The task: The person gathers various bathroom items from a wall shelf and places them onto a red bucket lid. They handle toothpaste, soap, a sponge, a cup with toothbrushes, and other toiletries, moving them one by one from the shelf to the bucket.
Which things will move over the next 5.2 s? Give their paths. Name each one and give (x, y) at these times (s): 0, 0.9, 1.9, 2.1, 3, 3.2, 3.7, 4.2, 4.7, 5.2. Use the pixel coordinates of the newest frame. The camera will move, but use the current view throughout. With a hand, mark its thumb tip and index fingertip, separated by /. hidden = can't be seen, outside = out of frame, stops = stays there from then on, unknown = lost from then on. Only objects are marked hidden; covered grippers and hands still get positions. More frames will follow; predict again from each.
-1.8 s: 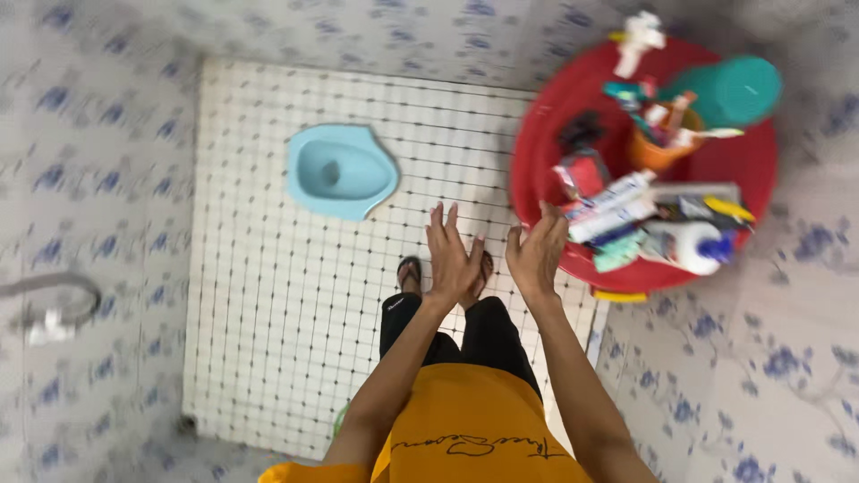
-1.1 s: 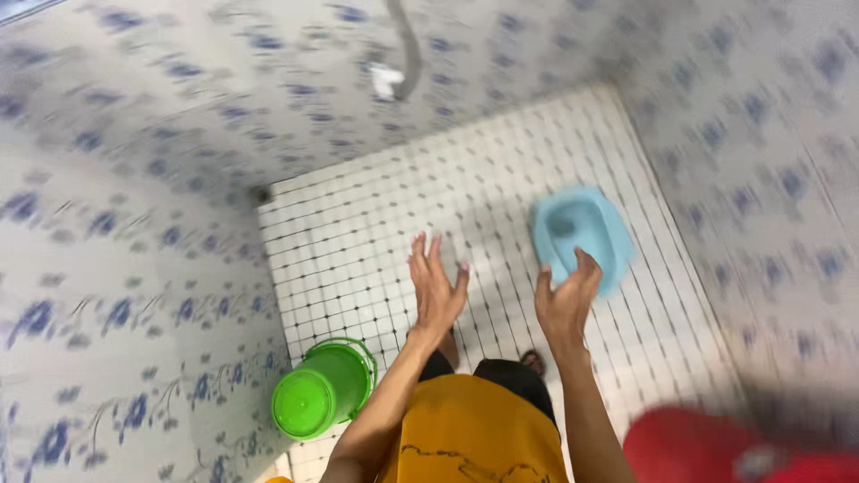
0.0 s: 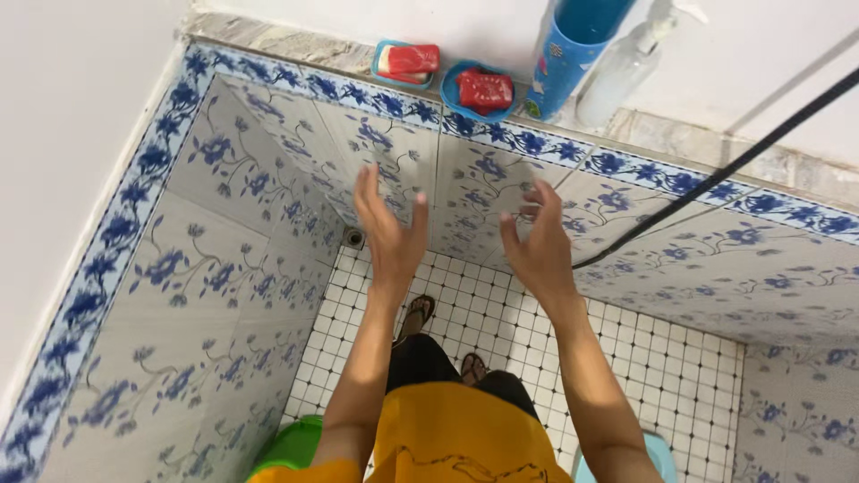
teal rectangular soap dish with red and cream soap: (405, 63) (439, 103) outside outside outside outside outside outside outside outside
blue oval soap dish with red soap: (481, 91) (522, 139) outside outside outside outside outside outside outside outside
left hand: (422, 197)/(372, 168) (451, 122)/(449, 112) outside outside outside outside outside outside outside outside
right hand: (503, 219)/(539, 185) (519, 163)/(535, 153) outside outside outside outside outside outside outside outside

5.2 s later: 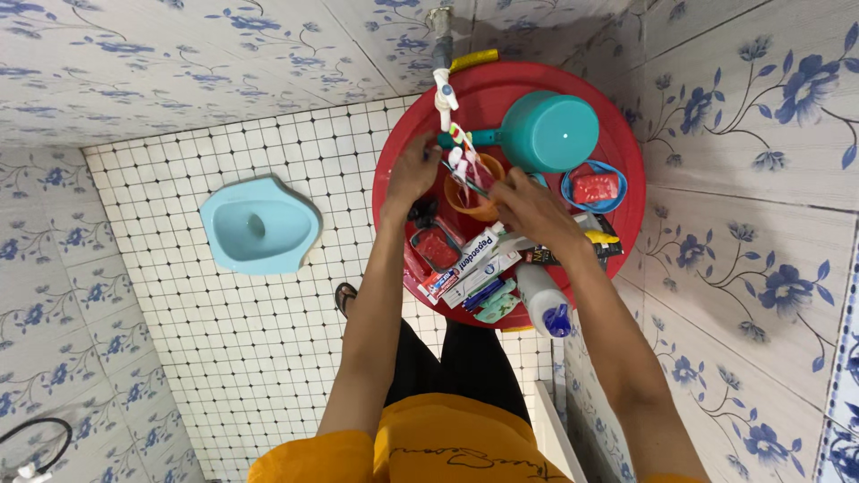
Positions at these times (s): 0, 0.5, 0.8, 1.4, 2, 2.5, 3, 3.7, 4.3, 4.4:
orange cup with toothbrushes: (474, 185) (478, 193) (472, 194) outside stops
left hand: (437, 146)/(432, 134) (453, 156)/(455, 139) (466, 160)/(462, 139) (431, 177)/(424, 154) outside/(199, 466) outside outside outside outside outside
right hand: (498, 212)/(495, 198) (512, 215)/(512, 203) (504, 208)/(499, 194) (540, 233)/(549, 220) (287, 482)/(293, 475) outside outside outside outside outside

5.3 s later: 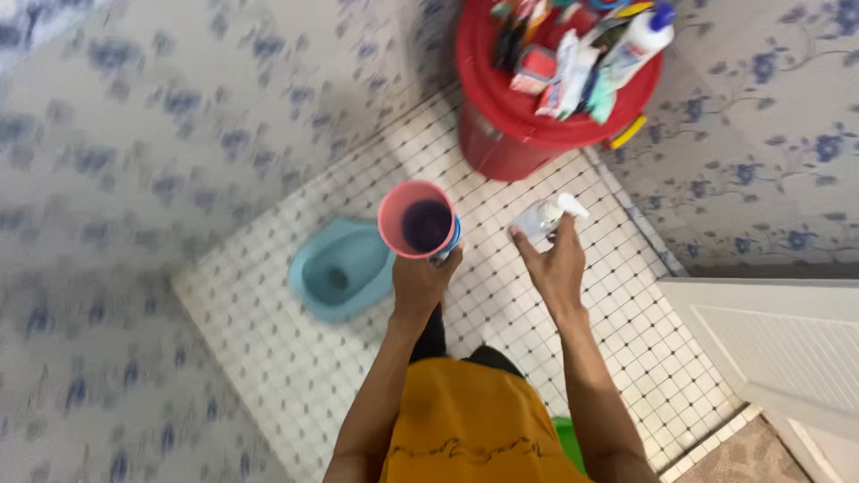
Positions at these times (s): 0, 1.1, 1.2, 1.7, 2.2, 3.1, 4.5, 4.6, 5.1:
stack of blue and pink cups: (421, 223) (607, 118) (612, 118) (628, 116) (621, 120) (607, 134) hidden hidden hidden
clear bottle with white pump: (542, 217) (650, 57) (637, 52) (617, 65) (622, 67) (607, 81) hidden hidden hidden
left hand: (456, 251)/(441, 236) (627, 99)/(613, 61) (623, 100)/(605, 66) (629, 107)/(597, 80) (637, 114)/(602, 103) (618, 131)/(603, 126) (493, 328)/(444, 372) (515, 445)/outside outside
right hand: (510, 238)/(547, 227) (633, 66)/(653, 45) (624, 65)/(643, 37) (615, 81)/(613, 55) (620, 84)/(617, 53) (609, 102)/(611, 72) (542, 204)/(517, 191) (541, 254)/(511, 227) outside

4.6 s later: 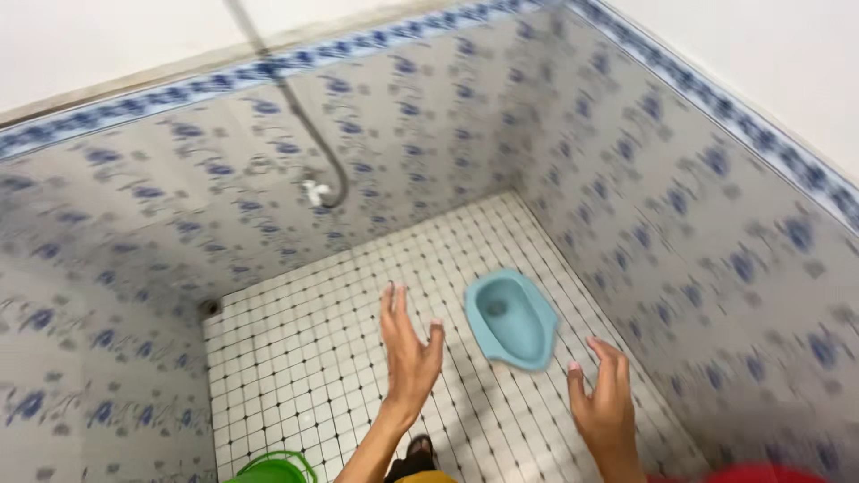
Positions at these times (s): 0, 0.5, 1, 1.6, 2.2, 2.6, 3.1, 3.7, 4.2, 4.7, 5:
left hand: (436, 324)/(401, 287) (183, 394)/(92, 395) (153, 354)/(58, 385) (97, 320)/(4, 341) (95, 254)/(20, 254) (183, 160)/(130, 146) (273, 56)/(236, 23) (395, 89)/(400, 72) (537, 118)/(548, 106) (779, 189)/(805, 166) (813, 222)/(842, 208)
right hand: (570, 365)/(590, 339) (354, 316)/(364, 267) (285, 255)/(269, 208) (237, 229)/(222, 184) (267, 187)/(271, 143) (308, 120)/(313, 72) (380, 65)/(405, 28) (466, 114)/(495, 89) (595, 177)/(645, 158) (795, 275)/outside outside

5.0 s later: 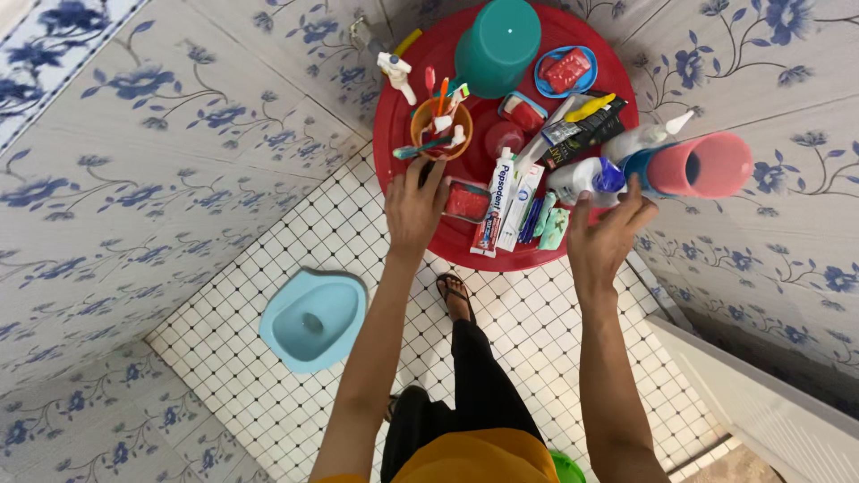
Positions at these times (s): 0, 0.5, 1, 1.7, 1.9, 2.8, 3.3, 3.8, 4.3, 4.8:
white bottle with blue pump: (585, 181) (583, 175) (603, 180) (595, 183) (590, 179) (577, 213) (239, 410) outside outside outside
small dark bottles: (428, 173) (425, 173) (442, 160) (512, 123) (486, 150) (386, 227) outside outside outside outside
left hand: (447, 180)/(440, 158) (441, 187)/(431, 163) (447, 182)/(441, 160) (512, 140)/(505, 115) (477, 169)/(468, 144) (397, 239)/(384, 220) (189, 475)/(156, 470) outside outside outside
right hand: (582, 197)/(634, 174) (584, 188)/(616, 171) (599, 196)/(633, 182) (589, 195)/(619, 177) (588, 192)/(617, 175) (578, 223)/(614, 203) (297, 370)/(300, 345) outside outside outside

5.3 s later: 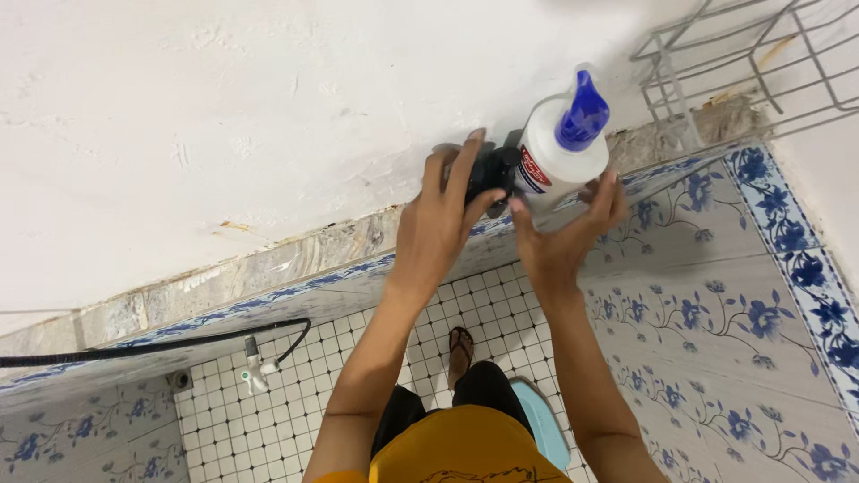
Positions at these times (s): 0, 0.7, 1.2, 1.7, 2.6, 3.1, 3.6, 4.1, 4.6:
white bottle with blue pump: (558, 152) (516, 194) (516, 194) hidden hidden hidden hidden hidden hidden
small dark bottles: (486, 172) (433, 249) (433, 249) hidden hidden hidden hidden hidden hidden
left hand: (505, 197)/(474, 134) (450, 331)/(420, 299) outside/(457, 464) outside outside outside outside outside outside
right hand: (513, 199)/(615, 177) (487, 314)/(531, 309) outside outside outside outside outside outside outside

